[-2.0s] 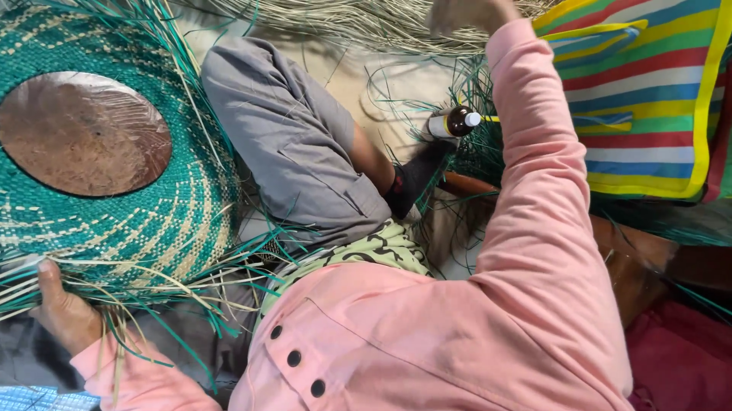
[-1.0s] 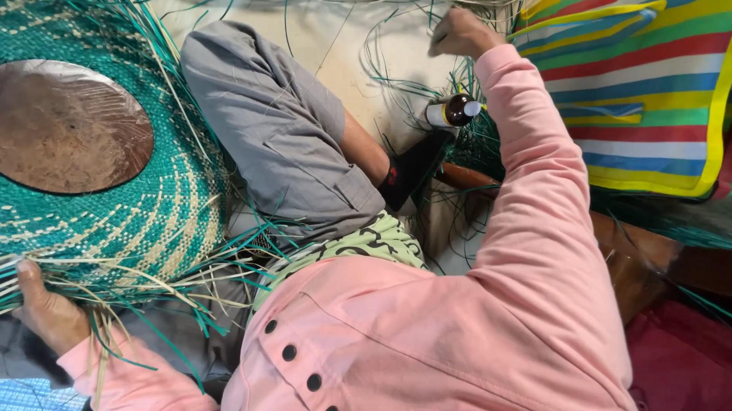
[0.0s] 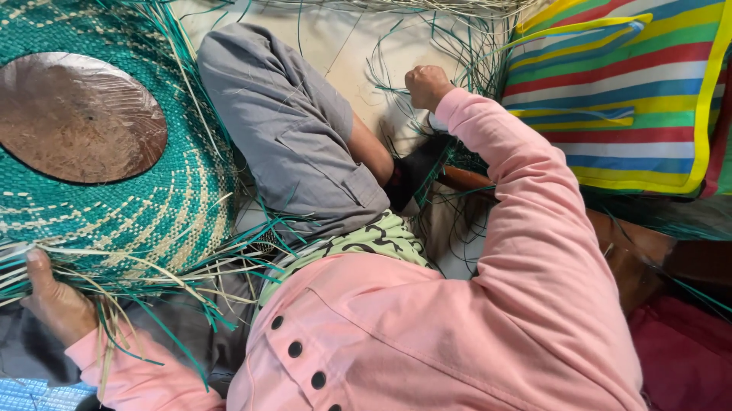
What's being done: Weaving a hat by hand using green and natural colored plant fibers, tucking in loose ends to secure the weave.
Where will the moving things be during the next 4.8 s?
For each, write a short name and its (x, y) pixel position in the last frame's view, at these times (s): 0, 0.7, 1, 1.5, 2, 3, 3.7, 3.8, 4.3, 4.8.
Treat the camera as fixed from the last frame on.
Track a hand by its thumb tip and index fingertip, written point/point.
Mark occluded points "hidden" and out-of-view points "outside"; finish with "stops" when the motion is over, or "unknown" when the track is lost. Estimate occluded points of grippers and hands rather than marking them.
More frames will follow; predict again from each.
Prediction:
green and cream woven hat on a wooden form: (86, 139) (88, 142) (90, 143) (92, 141) (100, 138) (98, 136) (91, 122) (68, 153) stops
single green fiber strand: hidden hidden hidden hidden hidden (436, 34) (319, 65) (288, 75) (186, 207) (199, 191)
left hand: (34, 257)/(34, 245) (34, 262)/(32, 250) (34, 263)/(34, 250) (39, 260)/(38, 249) (29, 260)/(25, 242) (42, 258)/(53, 245) (11, 291)/(4, 296) (4, 331)/outside (172, 221)/(163, 219) (171, 209)/(191, 214)
right hand: (419, 90)/(419, 89) (406, 38)/(404, 41) (402, 29)/(398, 28) (401, 84)/(397, 82) (380, 15)/(377, 15) (436, 41)/(444, 39) (340, 73)/(332, 67) (312, 79)/(301, 68) (177, 217)/(177, 212) (218, 190)/(210, 191)

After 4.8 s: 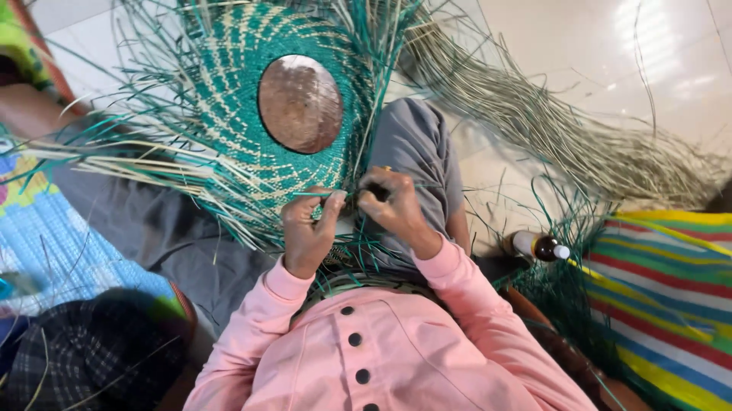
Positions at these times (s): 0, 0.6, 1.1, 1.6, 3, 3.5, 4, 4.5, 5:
green and cream woven hat on a wooden form: (286, 114) (286, 114) (286, 114) (286, 114) (286, 114) (286, 114) (286, 114) (324, 142) (316, 149)
single green fiber strand: (357, 191) (377, 189) (402, 200) (408, 198) (415, 213) (365, 194) (341, 209) (329, 137) (311, 134)
left hand: (336, 192)/(344, 203) (328, 190)/(333, 204) (325, 192)/(332, 206) (332, 197)/(341, 209) (351, 218)/(354, 218) (286, 214)/(302, 231) (264, 218)/(278, 226) (249, 183)/(231, 179) (243, 194)/(252, 199)
right hand: (364, 197)/(359, 195) (428, 188)/(430, 190) (471, 205)/(469, 207) (480, 203)/(477, 203) (468, 215)/(468, 213) (317, 229)/(312, 206) (322, 211)/(322, 212) (305, 125)/(301, 116) (283, 147)/(284, 147)

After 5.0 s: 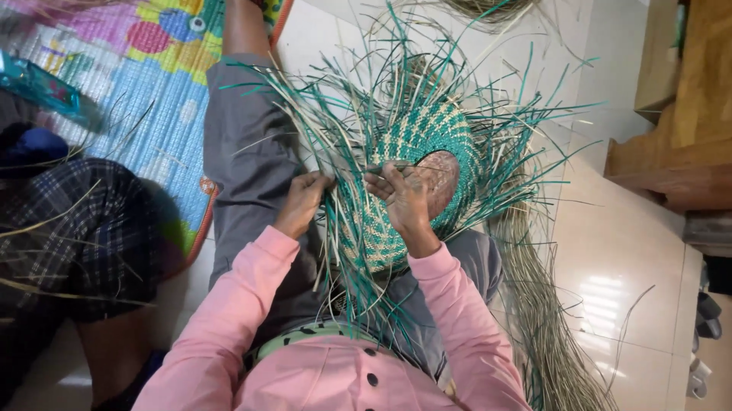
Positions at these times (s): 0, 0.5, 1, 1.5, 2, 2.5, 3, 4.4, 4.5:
single green fiber strand: (417, 169) (445, 180) (397, 244) (399, 251) (401, 250) (372, 239) hidden hidden hidden
left hand: (331, 180)/(335, 188) (342, 187)/(340, 189) (350, 187)/(340, 184) (351, 192)/(343, 184) (350, 192)/(345, 183) (349, 185)/(348, 177) (338, 174)/(339, 191) (341, 171)/(327, 194) (347, 174)/(322, 198)
right hand: (391, 165)/(389, 166) (369, 178)/(369, 172) (353, 193)/(351, 190) (363, 195)/(357, 190) (362, 191)/(357, 186) (355, 180)/(349, 172) (354, 187)/(354, 173) (359, 193)/(359, 194) (362, 190)/(361, 190)

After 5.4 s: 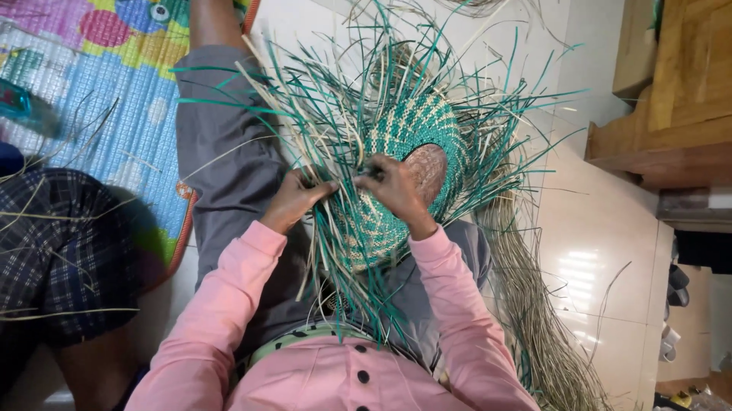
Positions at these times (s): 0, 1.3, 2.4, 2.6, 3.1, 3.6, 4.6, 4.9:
green and cream woven hat on a wooden form: (400, 178) (417, 174) (408, 169) (407, 169) (407, 173) (406, 179) (413, 181) (419, 177)
left hand: (331, 187)/(329, 182) (326, 176)/(327, 181) (321, 209)/(323, 213) (325, 207)/(324, 214) (332, 200)/(325, 213) (327, 188)/(326, 198) (333, 169)/(325, 169) (281, 155)/(280, 151)
right hand: (358, 176)/(366, 168) (271, 248)/(259, 234) (325, 217)/(319, 225) (326, 216)/(319, 226) (321, 223)/(318, 231) (328, 225)/(319, 225) (346, 172)/(345, 181) (348, 171)/(347, 179)

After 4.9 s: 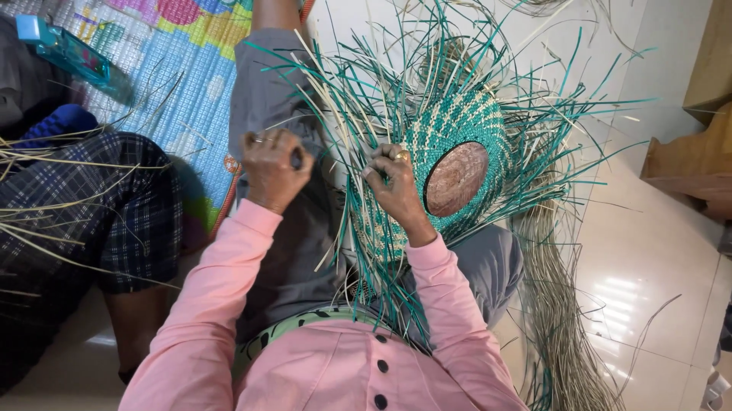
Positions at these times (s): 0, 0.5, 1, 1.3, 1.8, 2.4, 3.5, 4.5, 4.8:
green and cream woven hat on a wooden form: (439, 175) (431, 170) (417, 182) (424, 181) (412, 184) (404, 177) (423, 174) stops
left hand: (300, 150)/(299, 146) (293, 152)/(292, 144) (323, 182)/(311, 189) (327, 183)/(325, 193) (320, 187)/(319, 198) (312, 186)/(311, 190) (330, 170)/(337, 165) (340, 169)/(341, 181) (343, 167)/(345, 176)
right hand: (367, 167)/(365, 175) (348, 174)/(349, 173) (376, 167)/(387, 159) (393, 163)/(400, 153) (423, 157)/(423, 161) (457, 151)/(487, 137) (340, 167)/(343, 165) (347, 175)/(342, 179) (345, 163)/(345, 157)

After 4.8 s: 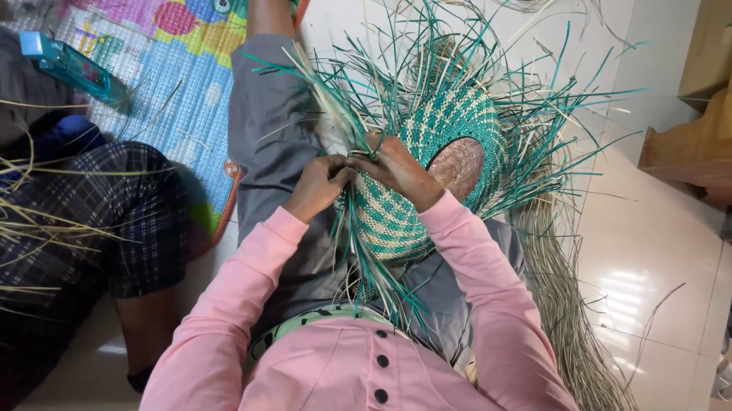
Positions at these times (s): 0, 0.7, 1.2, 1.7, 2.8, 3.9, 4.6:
left hand: (350, 166)/(352, 175) (346, 165)/(347, 174) (343, 166)/(331, 183) (348, 166)/(342, 182) (350, 166)/(343, 177) (359, 170)/(353, 180) (365, 160)/(350, 175)
right hand: (353, 161)/(353, 156) (340, 153)/(361, 161) (351, 186)/(354, 182) (350, 162)/(354, 163) (363, 173)/(358, 174) (352, 152)/(367, 151) (362, 168)/(366, 167)

